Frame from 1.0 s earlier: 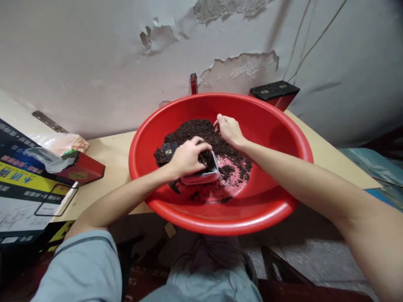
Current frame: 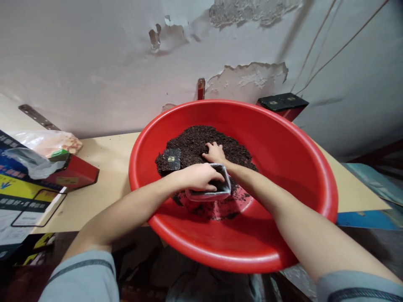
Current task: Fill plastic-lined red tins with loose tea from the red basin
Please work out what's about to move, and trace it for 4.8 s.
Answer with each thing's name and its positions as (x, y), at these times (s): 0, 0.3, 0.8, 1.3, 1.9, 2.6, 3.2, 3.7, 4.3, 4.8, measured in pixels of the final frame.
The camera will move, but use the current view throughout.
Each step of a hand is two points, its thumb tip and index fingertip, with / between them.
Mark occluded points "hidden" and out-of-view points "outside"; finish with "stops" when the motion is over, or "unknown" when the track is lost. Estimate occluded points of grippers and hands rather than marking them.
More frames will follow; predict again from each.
red tea tin: (208, 191) (208, 191) (208, 191) (208, 191) (209, 206) (212, 187) stops
clear plastic liner bag: (210, 184) (210, 184) (210, 184) (210, 184) (208, 202) (214, 178) stops
left hand: (216, 189)/(225, 186) (192, 147)/(194, 140) unknown
right hand: (204, 154)/(205, 145) (208, 142)/(209, 137) (201, 159)/(198, 148) (203, 189)/(193, 187) (212, 215)/(194, 198) (207, 156)/(205, 155) (231, 128)/(232, 134) (228, 135)/(230, 138) (228, 143)/(227, 142) (208, 166)/(200, 152)

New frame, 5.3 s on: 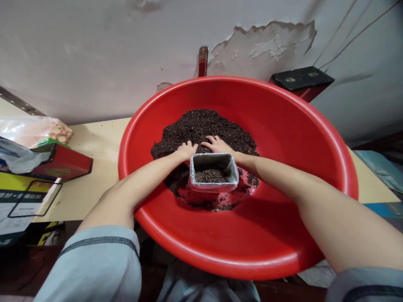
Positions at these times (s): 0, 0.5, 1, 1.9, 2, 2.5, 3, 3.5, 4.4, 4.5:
left hand: (199, 163)/(198, 147) (201, 155)/(198, 141) (199, 145)/(203, 120) (204, 153)/(212, 140) (191, 138)/(197, 123) (189, 155)/(183, 122) (189, 152)/(191, 127) (194, 147)/(198, 126) (202, 175)/(214, 137) (203, 185)/(209, 138)
right hand: (205, 155)/(200, 144) (207, 151)/(201, 138) (213, 139)/(207, 115) (206, 139)/(203, 143) (213, 125)/(210, 128) (228, 167)/(223, 139) (200, 150)/(198, 128) (198, 145)/(199, 127) (216, 156)/(212, 146) (217, 170)/(213, 144)

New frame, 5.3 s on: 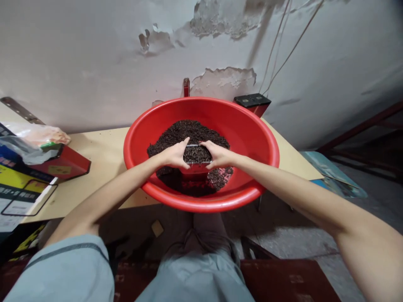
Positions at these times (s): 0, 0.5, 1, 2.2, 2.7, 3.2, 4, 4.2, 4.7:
clear plastic liner bag: (197, 155) (195, 152) (196, 154) (199, 160) (200, 163) (198, 164) (197, 161) (196, 162) (198, 164)
left hand: (188, 168)/(190, 137) (186, 167)/(190, 136) (186, 169)/(192, 133) (189, 172)/(197, 141) (192, 177)/(198, 145) (185, 141)/(185, 144) (183, 138)/(181, 140) (183, 139)/(181, 141) (178, 136)/(172, 127)
right hand: (205, 168)/(196, 146) (205, 167)/(196, 145) (205, 168)/(195, 146) (210, 172)/(198, 149) (209, 177)/(198, 150) unknown

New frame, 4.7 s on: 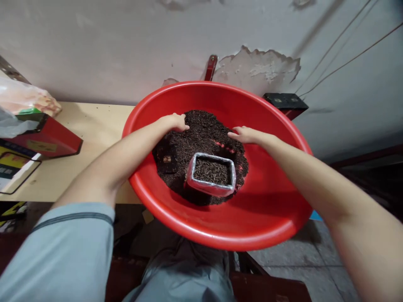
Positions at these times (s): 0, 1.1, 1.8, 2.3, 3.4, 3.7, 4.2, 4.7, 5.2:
clear plastic liner bag: (212, 174) (212, 174) (212, 174) (212, 174) (212, 174) (210, 172) (215, 166) (219, 166) (218, 164)
left hand: (190, 129)/(183, 117) (198, 138)/(206, 128) (212, 164)/(222, 151) (198, 180)/(210, 166) (199, 154)/(194, 155) (204, 157)/(196, 169) (194, 162)/(201, 148) (194, 149)/(197, 119) (193, 152)/(196, 130)
right hand: (225, 134)/(230, 130) (212, 140)/(207, 130) (223, 164)/(217, 155) (222, 186)/(211, 170) (217, 194)/(210, 161) (224, 160)/(225, 158) (232, 169)/(236, 156) (247, 181)/(243, 159) (240, 171)/(240, 140)

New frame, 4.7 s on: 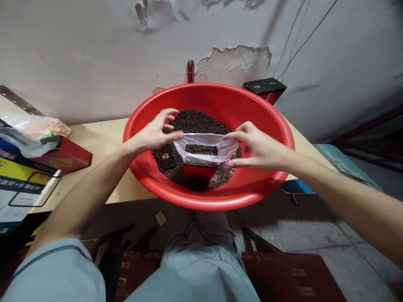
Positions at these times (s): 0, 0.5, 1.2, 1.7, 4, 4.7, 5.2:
black tin lid: (166, 157) (166, 157) (166, 157) (166, 157) (166, 157) (166, 157) (175, 155)
clear plastic liner bag: (203, 148) (204, 148) (203, 157) (199, 159) (201, 165) (200, 156) (202, 150)
left hand: (181, 139)/(179, 115) (181, 142)/(181, 124) (199, 146)/(210, 140) (189, 163)/(211, 152) (193, 158)/(214, 157) (169, 164)/(184, 157) (165, 160)/(180, 152)
right hand: (227, 156)/(223, 140) (222, 150)/(219, 126) (201, 153)/(203, 153) (200, 156)/(200, 159) unknown

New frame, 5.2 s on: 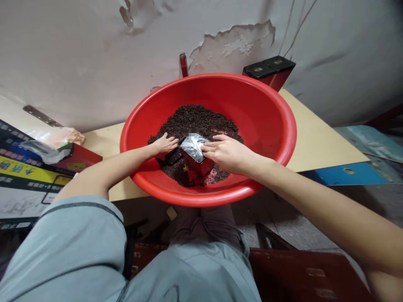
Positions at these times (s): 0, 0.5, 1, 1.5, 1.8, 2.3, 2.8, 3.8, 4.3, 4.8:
red tea tin: (198, 159) (199, 161) (200, 162) (196, 164) (197, 164) (199, 160) (199, 162) (300, 35) (292, 86) (285, 81)
black tin lid: (172, 154) (221, 131) (212, 139) (182, 130) (181, 128) (185, 142) (187, 144) outside (293, 66) (284, 64)
left hand: (164, 159)/(179, 150) (178, 153)/(200, 131) (190, 162)/(210, 137) (193, 163)/(207, 141) (195, 162)/(208, 142) (195, 159)/(205, 131) (194, 154)/(202, 131) (277, 68)/(328, 24) (291, 102)/(300, 92) (287, 83)/(285, 81)
right hand: (209, 157)/(204, 160) (208, 155)/(206, 158) (203, 142)/(208, 118) (188, 162)/(197, 129) (189, 161)/(195, 133) (202, 158)/(200, 126) (196, 156)/(201, 130) (295, 50)/outside (298, 88)/(314, 73) (279, 85)/(299, 66)

